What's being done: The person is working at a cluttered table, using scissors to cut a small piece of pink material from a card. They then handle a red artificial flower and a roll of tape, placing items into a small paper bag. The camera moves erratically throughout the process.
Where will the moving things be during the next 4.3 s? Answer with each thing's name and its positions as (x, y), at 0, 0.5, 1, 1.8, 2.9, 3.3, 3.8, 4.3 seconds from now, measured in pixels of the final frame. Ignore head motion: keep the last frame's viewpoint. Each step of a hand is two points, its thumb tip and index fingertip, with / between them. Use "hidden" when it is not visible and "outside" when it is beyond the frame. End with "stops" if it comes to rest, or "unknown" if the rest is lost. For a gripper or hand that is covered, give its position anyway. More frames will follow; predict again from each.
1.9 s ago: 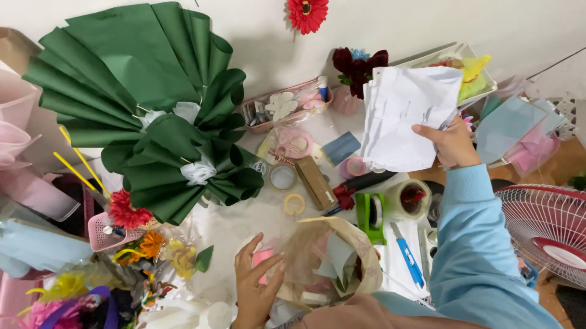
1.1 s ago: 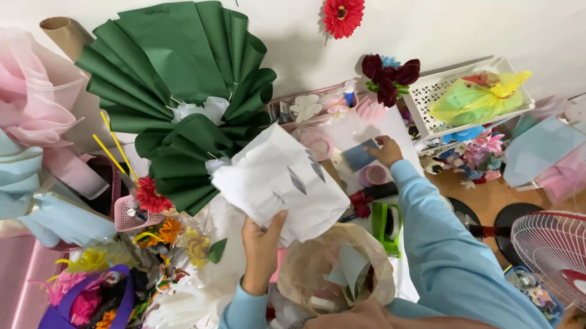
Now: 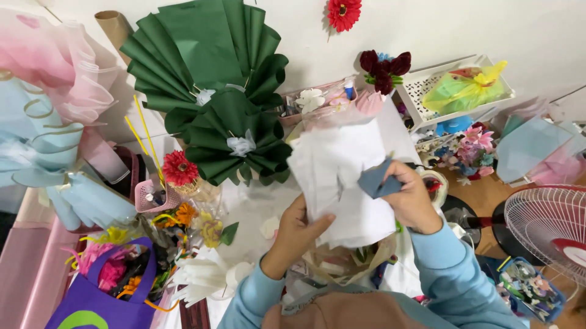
stack of white paper sheets: (346, 183) (327, 213) hidden hidden hidden hidden hidden hidden
blue paper piece: (378, 179) (355, 238) hidden hidden hidden hidden hidden hidden
cream printed plastic bag: (348, 258) (348, 258) (341, 233) (325, 252) (328, 243) (330, 262) (340, 266) (340, 266)
translucent white sheet: hidden hidden hidden hidden (311, 235) (340, 223) (335, 225) (329, 233)
left hand: (338, 217)/(329, 191) (303, 236)/(306, 225) (315, 265)/(329, 239) (281, 268)/(282, 234) (302, 257)/(287, 220) (294, 242)/(291, 228) (319, 222)/(303, 191) (310, 231)/(293, 206)
right hand: (366, 195)/(381, 182) (358, 242)/(356, 233) (333, 250)/(325, 241) (350, 163)/(350, 153) (319, 243)/(310, 252) (372, 207)/(371, 202) (361, 238)/(349, 183) (340, 247)/(338, 214)

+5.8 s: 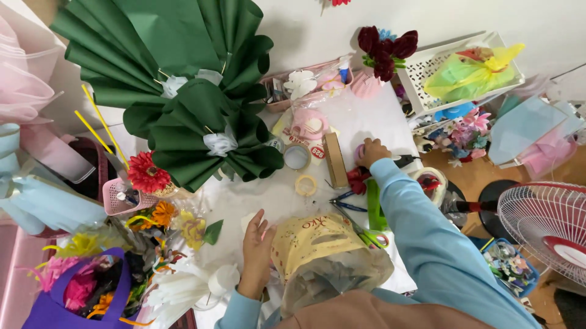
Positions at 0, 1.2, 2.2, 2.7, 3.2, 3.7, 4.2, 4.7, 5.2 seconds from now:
cream printed plastic bag: (328, 258) (328, 258) (328, 258) (328, 258) (328, 258) (328, 258) (333, 250) (332, 249) (335, 245)
pink and purple ribbon roll: (363, 151) (367, 133) stops
round pink plastic gadget: (310, 123) (310, 123) (354, 99) (361, 91) (310, 120) (299, 127) stops
brown cardboard box: (335, 160) (335, 160) (335, 160) (335, 160) (335, 160) (335, 160) (369, 132) (379, 109) (335, 114)
left hand: (273, 227)/(263, 211) (259, 240)/(252, 227) (262, 240)/(257, 227) (264, 242)/(259, 228) (266, 241)/(261, 229) (262, 242)/(260, 229) (310, 302)/(312, 289) (293, 270)/(299, 253) (295, 264)/(297, 245)
right hand: (354, 164)/(367, 144) (349, 128)/(349, 129) (365, 93)/(375, 91) (363, 104)/(364, 92) (322, 116)/(328, 116) (326, 134)/(338, 125) (369, 140)/(383, 128) (381, 105)/(390, 101) (341, 106)/(341, 99)

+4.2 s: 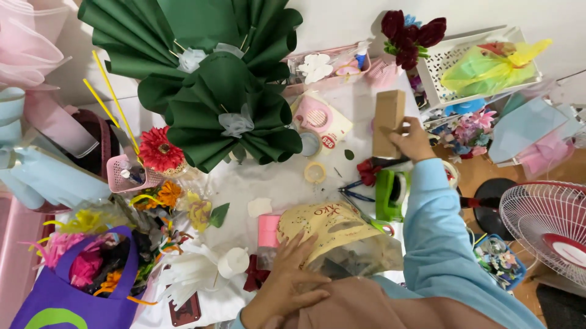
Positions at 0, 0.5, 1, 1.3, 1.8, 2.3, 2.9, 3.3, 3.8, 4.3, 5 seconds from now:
cream printed plastic bag: (335, 240) (336, 240) (335, 233) (333, 232) (333, 228) (334, 226) (333, 237) (335, 240) (335, 242) (330, 246) (337, 247)
brown cardboard box: (388, 123) (397, 101) (354, 104) (346, 85) (365, 91) (380, 96) (393, 90) stops
small dark leaf scrap: (349, 154) (349, 154) (349, 154) (349, 154) (349, 154) (349, 154) (345, 153) (344, 174) hidden hidden hidden
left hand: (328, 293)/(330, 280) (309, 260)/(316, 244) (313, 255)/(315, 236) (310, 253)/(314, 235) (307, 245)/(311, 226) (308, 242)/(310, 226) (316, 257)/(312, 233) (304, 241)/(311, 218) (310, 249)/(312, 220) (306, 258)/(307, 232) (308, 257)/(310, 232)
right hand: (387, 133)/(402, 121) (400, 96)/(408, 93) (360, 95)/(359, 88) (351, 89)/(350, 68) (351, 69)/(366, 68) (380, 97)/(383, 90) (346, 161)/(344, 150) (347, 175)/(344, 169) (356, 182)/(353, 178) (332, 170)/(331, 169) (340, 170)/(335, 166)

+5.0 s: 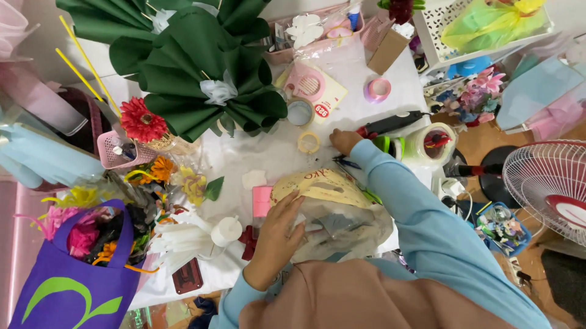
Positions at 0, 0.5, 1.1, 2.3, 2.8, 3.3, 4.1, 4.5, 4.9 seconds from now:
cream printed plastic bag: (331, 212) (340, 210) (336, 215) (338, 233) (339, 204) (325, 188) (308, 224) (292, 232) (280, 227)
tiny stem scrap: (332, 137) (376, 150) hidden hidden hidden hidden hidden hidden hidden
dark red fabric flower: (365, 133) (365, 133) (364, 141) (348, 187) (373, 44) (359, 22) (339, 56) stops
left hand: (302, 223)/(303, 197) (311, 210)/(307, 175) (310, 220)/(308, 188) (345, 192)/(334, 161) (316, 230)/(322, 220) (312, 216)/(313, 207) (274, 231)/(277, 210) (271, 244)/(272, 232) (266, 255)/(265, 253)
right hand: (339, 140)/(334, 137) (377, 159)/(374, 153) (369, 140)/(373, 135) (342, 198)/(336, 177) (370, 50)/(377, 37) (360, 29)/(362, 15) (317, 171)/(310, 168) (226, 188)/(222, 189) (236, 189)/(220, 187)

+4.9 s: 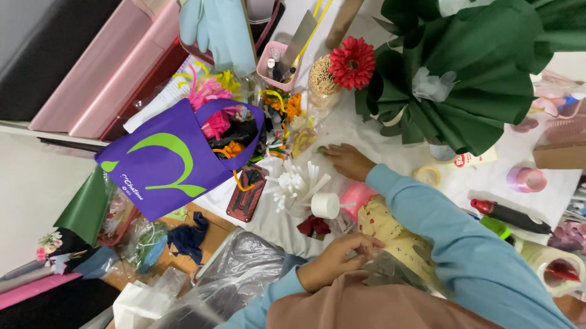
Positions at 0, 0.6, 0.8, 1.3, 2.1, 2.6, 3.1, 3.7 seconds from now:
cream printed plastic bag: (401, 245) (444, 267) (451, 265) (434, 265) (419, 247) (393, 234) (399, 233) (432, 254)
green artificial leaf: (322, 150) (488, 256) (455, 258) (403, 262) stops
clear packet of yellow flowers: (302, 133) (302, 133) (302, 133) (302, 133) (302, 133) (310, 160) (346, 136) (368, 142)
left hand: (367, 257)/(371, 256) (416, 231)/(423, 222) (439, 231)/(434, 220) (416, 246)/(420, 238) (384, 253)/(400, 239) (378, 252)/(397, 240) (381, 247)/(399, 235) (384, 234)/(389, 226)
right hand: (333, 166)/(321, 154) (499, 257)/(531, 252) (428, 262)/(423, 254) (436, 296)/(431, 292) (354, 146)/(341, 137) (325, 145)/(322, 145) (366, 132)/(364, 107) (522, 150)/(520, 147)

